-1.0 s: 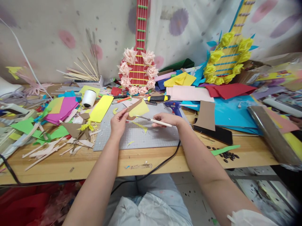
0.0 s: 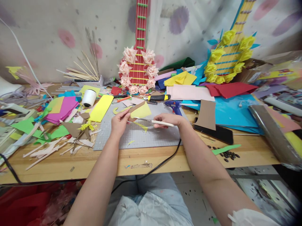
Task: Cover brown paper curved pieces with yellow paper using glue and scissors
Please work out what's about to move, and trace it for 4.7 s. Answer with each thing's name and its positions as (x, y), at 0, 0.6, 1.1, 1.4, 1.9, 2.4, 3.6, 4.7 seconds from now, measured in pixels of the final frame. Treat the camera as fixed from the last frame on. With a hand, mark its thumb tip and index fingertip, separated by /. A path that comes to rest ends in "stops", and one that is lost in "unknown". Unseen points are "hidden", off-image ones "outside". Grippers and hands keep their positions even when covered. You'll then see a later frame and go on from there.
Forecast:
white-handled scissors: (155, 121) (155, 122) (154, 121) (154, 121) (155, 121) (155, 112) (154, 122) (154, 120)
brown curved paper piece: (134, 109) (134, 108) (134, 108) (134, 108) (131, 108) (123, 109) (126, 113) (127, 113)
pale yellow paper piece: (142, 111) (142, 111) (142, 111) (142, 111) (140, 110) (128, 114) (126, 121) (128, 120)
left hand: (130, 114)/(130, 109) (130, 114)/(130, 109) (131, 114)/(130, 109) (131, 113)/(130, 109) (128, 112)/(128, 109) (117, 110)/(116, 106) (123, 107)/(121, 107) (125, 108)/(123, 109)
right hand: (153, 128)/(160, 126) (152, 128)/(159, 127) (151, 128)/(159, 126) (151, 127)/(159, 125) (154, 127)/(161, 126) (150, 114)/(157, 115) (153, 129)/(158, 128) (153, 128)/(159, 126)

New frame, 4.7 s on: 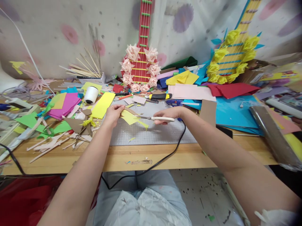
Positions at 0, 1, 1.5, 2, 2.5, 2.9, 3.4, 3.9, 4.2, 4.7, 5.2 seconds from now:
left hand: (126, 106)/(125, 106) (127, 108)/(126, 109) (125, 105)/(124, 106) (118, 107)/(117, 107) (116, 108)/(115, 107) (117, 107)/(117, 107) (119, 108)/(118, 108) (119, 108)/(117, 108) (118, 108)/(117, 108) (119, 108)/(118, 110) (120, 108)/(119, 110)

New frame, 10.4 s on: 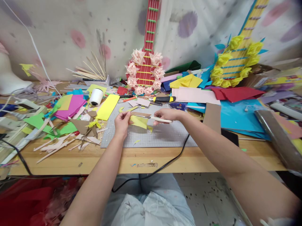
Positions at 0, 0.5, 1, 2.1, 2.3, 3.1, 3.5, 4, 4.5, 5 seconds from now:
white-handled scissors: (153, 118) (163, 117) (149, 106) (158, 104) (158, 104) (150, 120) (147, 120) (145, 119) stops
brown curved paper piece: (137, 114) (133, 110) (136, 110) (138, 117) (140, 117) (123, 106) (122, 107) (120, 105) stops
pale yellow paper piece: (139, 122) (138, 117) (139, 114) (144, 112) (145, 112) (131, 108) (131, 108) (128, 105) (126, 104) (130, 104)
left hand: (131, 112)/(130, 113) (128, 112)/(126, 111) (133, 115)/(128, 113) (138, 119)/(130, 116) (141, 121)/(137, 117) (125, 113)/(119, 112) stops
right hand: (152, 125)/(159, 122) (160, 124)/(166, 121) (139, 113)/(145, 109) (148, 109)/(151, 109) (148, 109)/(151, 108) (149, 125)/(155, 122) (145, 125)/(151, 122) (142, 123)/(150, 120) (143, 121)/(150, 117) (141, 122)/(148, 119)

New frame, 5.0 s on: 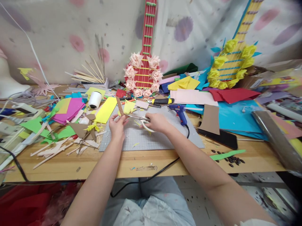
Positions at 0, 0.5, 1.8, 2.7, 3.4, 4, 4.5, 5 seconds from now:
white-handled scissors: (143, 120) (143, 120) (148, 108) (149, 111) (151, 112) (149, 114) stops
brown curved paper piece: (120, 107) (120, 108) (136, 110) (134, 111) (136, 112) (137, 112) (137, 113) (138, 109)
pale yellow paper piece: (129, 107) (128, 106) (140, 112) (140, 121) (143, 127) stops
left hand: (124, 116)/(117, 115) (125, 116)/(117, 115) (134, 117)/(129, 115) (137, 120)/(131, 114) (140, 121)/(131, 112) (137, 118)/(133, 112) (137, 118)/(135, 114) (138, 117)/(134, 114)
right hand: (140, 125)/(147, 121) (140, 124)/(146, 121) (137, 114)/(143, 111) (140, 118)/(146, 114) (143, 118)/(146, 116) (141, 119)/(143, 117) stops

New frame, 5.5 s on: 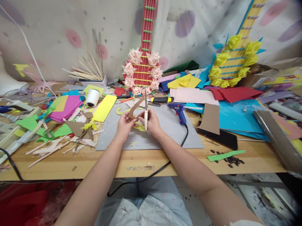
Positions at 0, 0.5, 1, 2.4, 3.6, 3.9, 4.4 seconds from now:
white-handled scissors: (146, 113) (143, 115) (148, 112) (150, 111) (152, 118) stops
left hand: (138, 119)/(132, 114) (138, 117)/(133, 115) (130, 114)/(131, 112) (136, 118)/(135, 111) stops
right hand: (138, 118)/(142, 114) (137, 121)/(141, 116) (138, 119)/(143, 115) (141, 117)/(144, 115) (157, 120)/(156, 118) (164, 122)/(165, 120) (172, 113)/(175, 113)

